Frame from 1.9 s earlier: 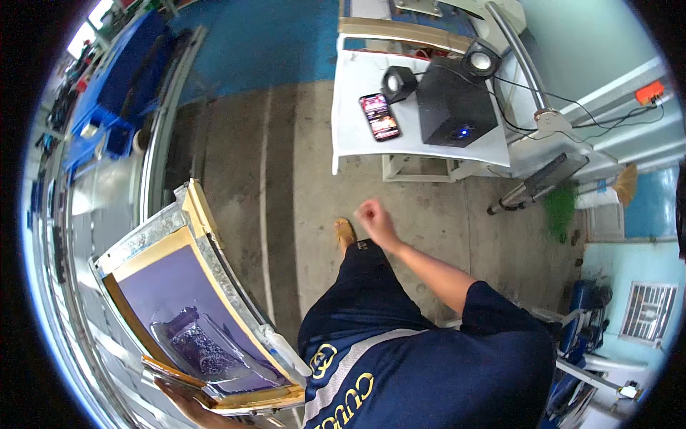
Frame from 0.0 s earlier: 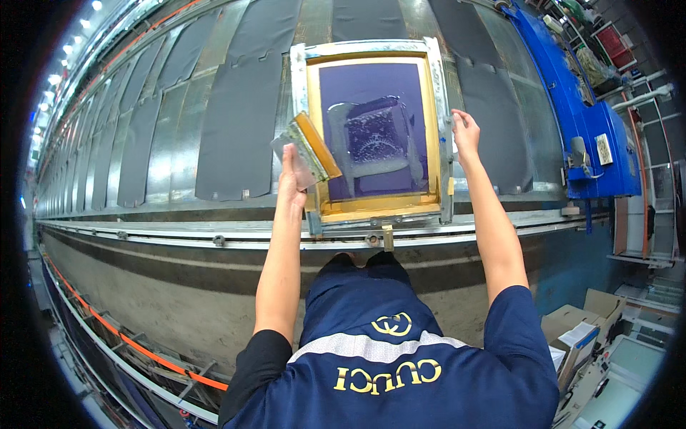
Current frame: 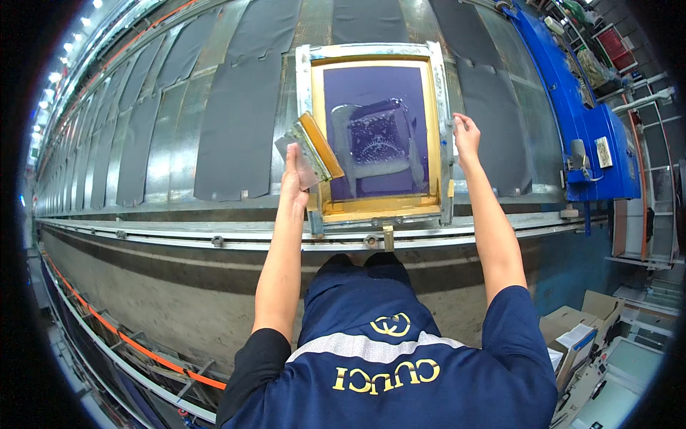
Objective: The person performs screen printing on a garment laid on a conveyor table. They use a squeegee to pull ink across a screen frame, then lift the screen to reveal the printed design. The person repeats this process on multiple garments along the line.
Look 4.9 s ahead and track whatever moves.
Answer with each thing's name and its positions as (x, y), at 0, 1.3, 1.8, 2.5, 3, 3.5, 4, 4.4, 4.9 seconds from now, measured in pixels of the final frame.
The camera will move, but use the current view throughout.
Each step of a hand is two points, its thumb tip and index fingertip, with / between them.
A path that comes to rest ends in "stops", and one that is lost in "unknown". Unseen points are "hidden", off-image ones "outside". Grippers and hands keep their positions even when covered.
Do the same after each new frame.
screen printing frame with purple mesh: (374, 135) (351, 128) (353, 129) (351, 132) (425, 111) (493, 130) (495, 135) (491, 142) (493, 141)
squeegee with metal handle: (310, 152) (354, 101) (355, 138) (353, 175) (423, 173) (509, 184) (505, 181) (507, 181) (501, 156)
left hand: (287, 147)/(302, 145) (342, 107)/(354, 99) (344, 140)/(356, 133) (344, 189)/(355, 175) (413, 199)/(424, 175) (505, 199)/(513, 181) (502, 196)/(509, 179) (500, 192)/(513, 178) (493, 160)/(502, 155)
right hand: (455, 117)/(452, 115) (420, 120)/(418, 120) (423, 120)/(421, 120) (420, 120)/(416, 120) (477, 94)/(471, 94) (535, 121)/(531, 120) (536, 131)/(532, 130) (537, 134)/(534, 135) (539, 135)/(535, 136)

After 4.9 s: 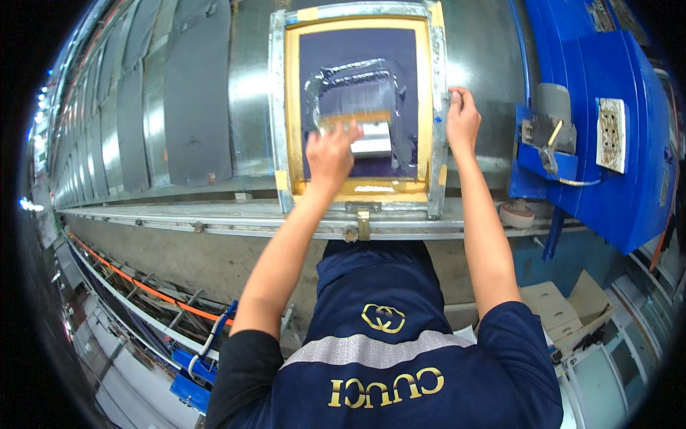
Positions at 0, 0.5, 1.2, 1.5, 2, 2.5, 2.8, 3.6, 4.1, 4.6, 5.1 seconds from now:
screen printing frame with purple mesh: (358, 105) (359, 103) (283, 102) (189, 140) (148, 150) (146, 149) (149, 148) (147, 146) (151, 148) (112, 163) (108, 153)
squeegee with metal handle: (357, 134) (357, 98) (301, 171) (206, 186) (162, 186) (149, 189) (148, 181) (143, 140) (148, 183) (124, 188) (115, 180)
left hand: (340, 141)/(358, 132) (340, 109)/(356, 100) (295, 193)/(299, 170) (208, 199)/(208, 184) (163, 198)/(162, 184) (149, 200)/(147, 189) (148, 188)/(148, 180) (142, 148)/(143, 141) (149, 190)/(148, 182) (124, 198)/(122, 190) (114, 190)/(113, 182)
right hand: (456, 93)/(453, 92) (456, 94)/(452, 93) (389, 60)/(388, 58) (238, 92)/(242, 87) (174, 126)/(176, 123) (167, 129)/(170, 125) (168, 130)/(171, 126) (167, 131)/(171, 128) (167, 126)/(169, 122) (117, 150)/(121, 146) (116, 147)/(118, 145)

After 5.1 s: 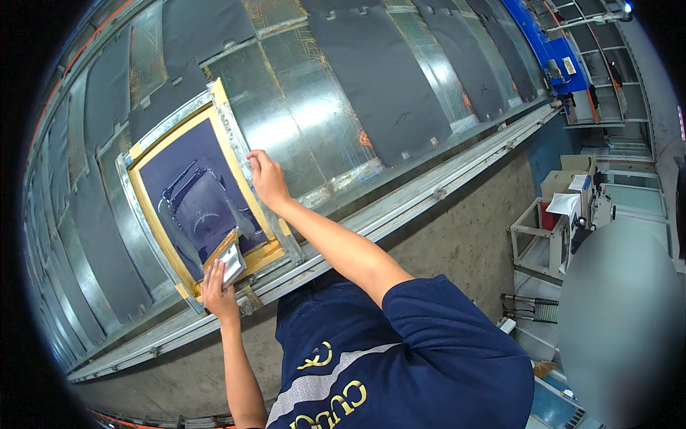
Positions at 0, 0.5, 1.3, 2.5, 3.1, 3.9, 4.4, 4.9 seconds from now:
screen printing frame with purple mesh: (200, 197) (197, 206) (201, 205) (112, 279) (113, 277) (116, 276) (87, 306) (76, 316)
squeegee with metal handle: (224, 261) (194, 215) (203, 209) (138, 324) (111, 278) (130, 307) (111, 333) (97, 344)
left hand: (225, 288)/(223, 266) (189, 231)/(192, 215) (196, 220)/(202, 208) (145, 336)/(138, 326) (111, 288)/(111, 280) (130, 313)/(130, 307) (117, 344)/(110, 334) (103, 355)/(97, 347)
right hand: (254, 159)/(252, 156) (257, 157)/(256, 156) (258, 156)/(257, 155) (133, 246)/(134, 243) (136, 245)/(137, 243) (135, 241)/(136, 238) (94, 276)/(95, 272) (83, 298)/(84, 296)

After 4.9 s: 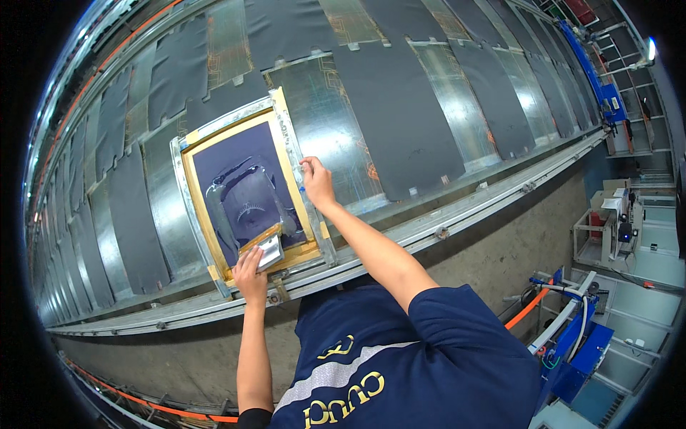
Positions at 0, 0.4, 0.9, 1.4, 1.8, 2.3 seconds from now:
screen printing frame with purple mesh: (249, 193) (248, 197) (247, 199) (248, 202) (216, 211) (140, 248)
squeegee with metal handle: (262, 250) (253, 223) (258, 241) (256, 229) (242, 259) (159, 288)
left hand: (259, 271)/(262, 252) (244, 237)/(251, 223) (250, 245)/(258, 237) (249, 237)/(257, 229) (239, 275)/(240, 258) (159, 302)/(158, 290)
right hand: (305, 163)/(304, 163) (307, 163)/(306, 162) (309, 165)/(307, 165) (310, 165)/(308, 164) (273, 162)/(273, 160) (168, 225)/(170, 225)

